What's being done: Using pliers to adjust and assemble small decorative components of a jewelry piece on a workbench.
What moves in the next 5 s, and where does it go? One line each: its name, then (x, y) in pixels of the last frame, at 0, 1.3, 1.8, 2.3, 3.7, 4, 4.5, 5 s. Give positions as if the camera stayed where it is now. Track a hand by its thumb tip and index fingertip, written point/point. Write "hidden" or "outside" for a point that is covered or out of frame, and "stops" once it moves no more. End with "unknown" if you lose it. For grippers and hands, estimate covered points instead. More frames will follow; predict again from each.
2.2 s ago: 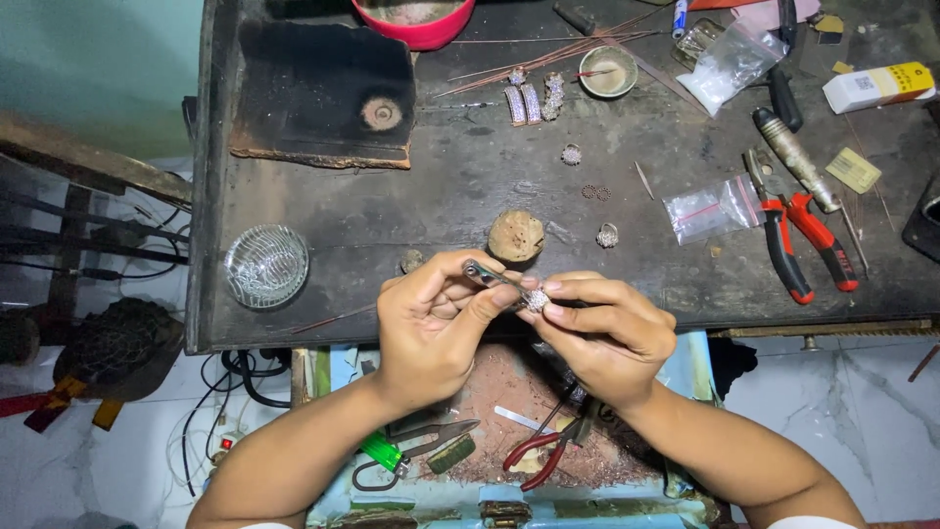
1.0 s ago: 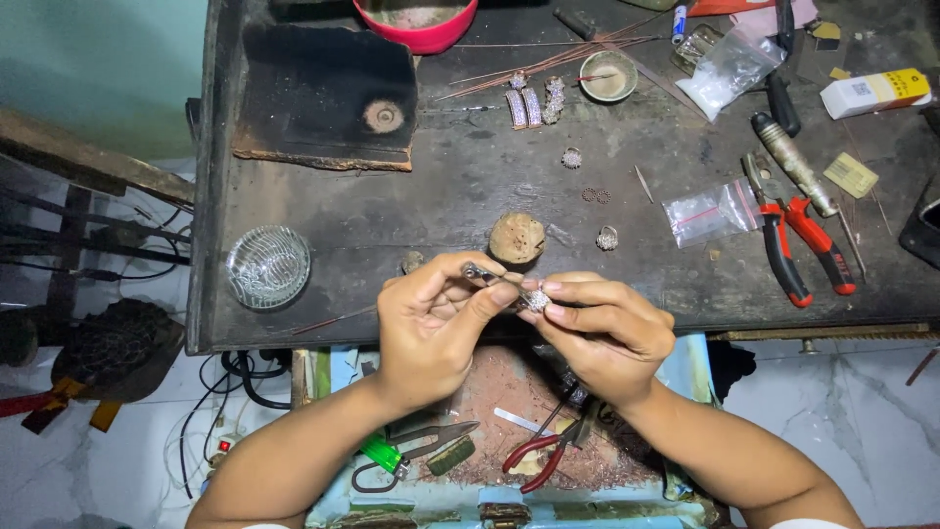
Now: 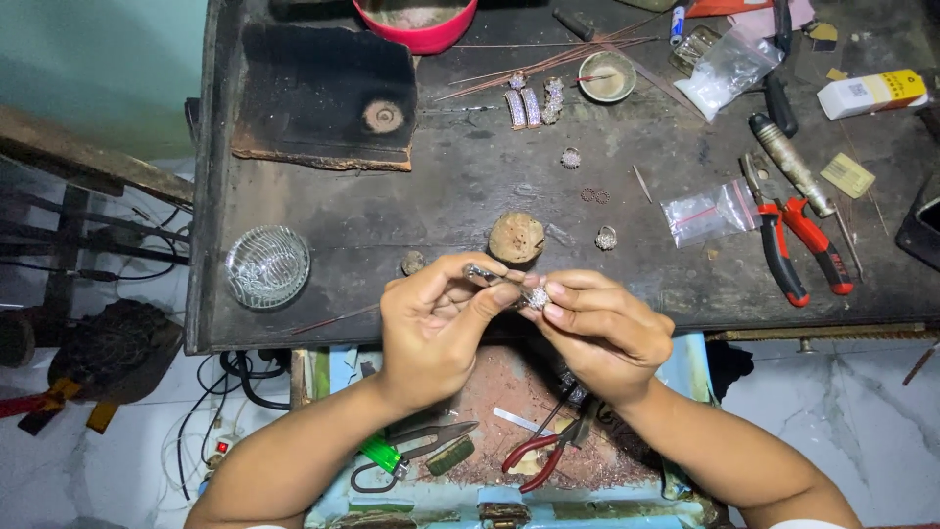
metal nail clipper with green lever: (495, 282) (503, 283) (494, 280) (509, 301) (504, 292) (506, 300) (494, 290) (506, 288)
round gem-studded jewelry piece: (536, 297) (542, 294) (538, 296) (540, 294) (547, 298) (543, 298) (547, 305) (557, 294)
left hand: (509, 285)/(505, 271) (516, 296)/(509, 267) (512, 282)/(509, 265) (527, 299)/(524, 282) (518, 308)/(508, 276) (528, 303)/(516, 282) (518, 305)/(502, 273) (515, 319)/(495, 267)
right hand: (525, 309)/(547, 315) (532, 307)/(552, 313) (525, 306)/(544, 313) (531, 303)/(550, 312) (537, 309)/(556, 320) (535, 307)/(554, 318) (538, 315)/(566, 317) (557, 310)/(575, 303)

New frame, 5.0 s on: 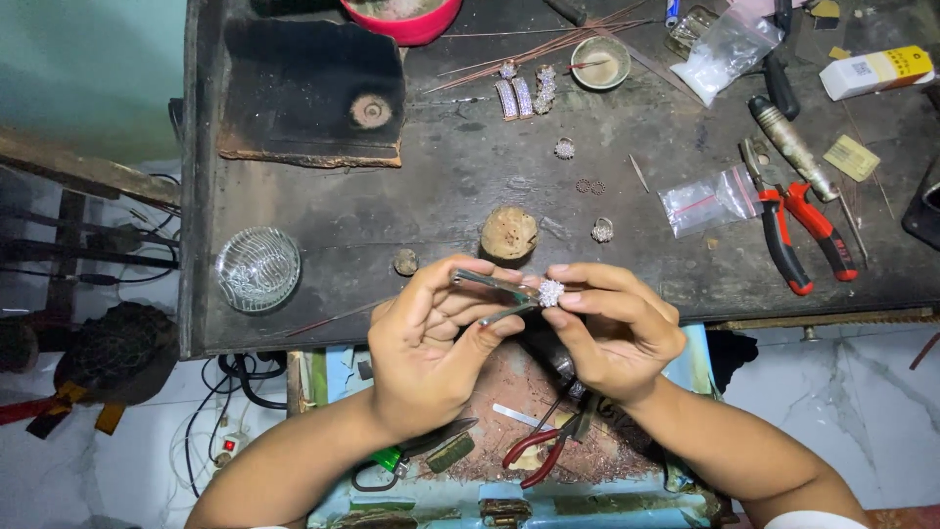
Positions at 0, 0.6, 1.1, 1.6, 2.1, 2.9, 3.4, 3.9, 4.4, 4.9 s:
left hand: (507, 320)/(485, 267) (508, 313)/(486, 271) (507, 307)/(487, 268) (505, 301)/(478, 261) (504, 305)/(490, 269) (528, 322)/(503, 279) (498, 303)/(480, 269) (497, 298)/(479, 263) (497, 297)/(482, 266) (489, 283)/(477, 264)
right hand: (551, 308)/(569, 301) (537, 310)/(566, 299) (534, 303)/(558, 294) (533, 301)/(556, 295) (548, 302)/(557, 284) (547, 296)/(557, 281) (538, 300)/(553, 284) (533, 300)/(553, 285) (533, 303)/(547, 298) (531, 297)/(543, 293)

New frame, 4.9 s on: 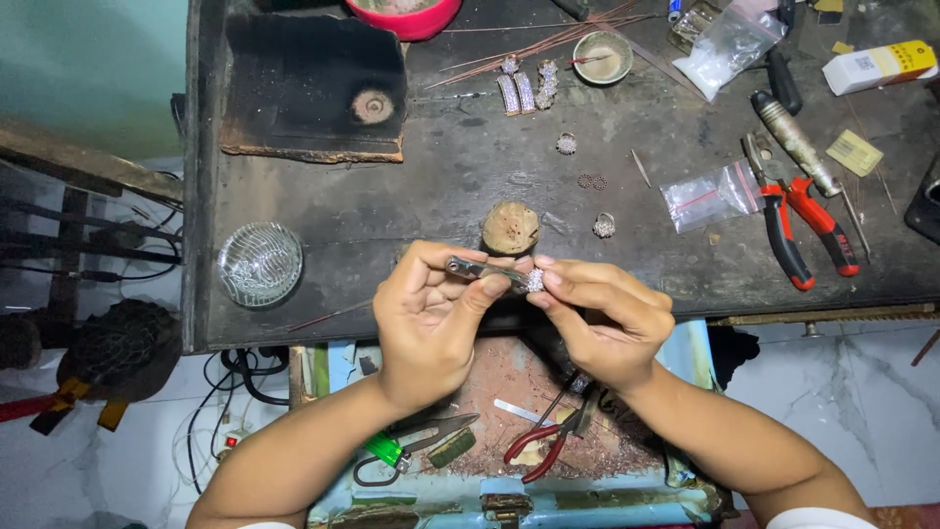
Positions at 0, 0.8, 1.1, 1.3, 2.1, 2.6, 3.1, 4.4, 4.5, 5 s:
metal nail clipper with green lever: (486, 272) (490, 279) (495, 286) (500, 292) (498, 284) (494, 276) (491, 269) (498, 285) stops
left hand: (490, 276)/(478, 256) (514, 306)/(481, 258) (513, 309)/(483, 261) (512, 311)/(490, 268) (508, 302)/(487, 262) (496, 291)/(483, 259) (491, 277)/(488, 257) (521, 296)/(504, 270) (513, 294)/(497, 267) (508, 289)/(494, 266)
right hand: (532, 290)/(544, 286) (551, 300)/(564, 283) (547, 302)/(564, 286) (542, 301)/(564, 287) (536, 297)/(556, 291) (537, 295)/(554, 293) (527, 294)/(548, 289) (533, 297)/(556, 283) stops

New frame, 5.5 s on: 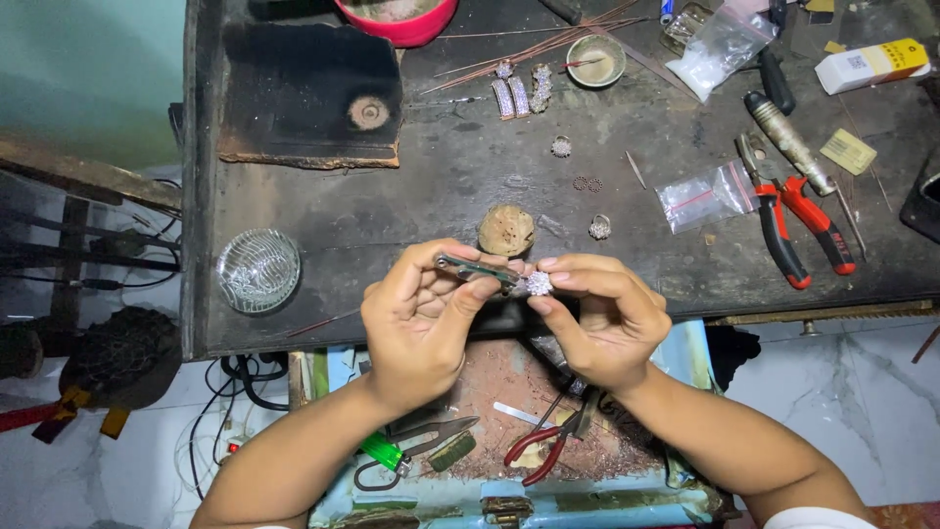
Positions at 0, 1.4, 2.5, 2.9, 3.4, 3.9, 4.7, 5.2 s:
left hand: (479, 278)/(472, 257) (506, 289)/(493, 247) (504, 284)/(494, 247) (501, 283)/(492, 252) (496, 280)/(492, 263) (498, 281)/(486, 246) (500, 280)/(492, 252) (498, 277)/(493, 254)

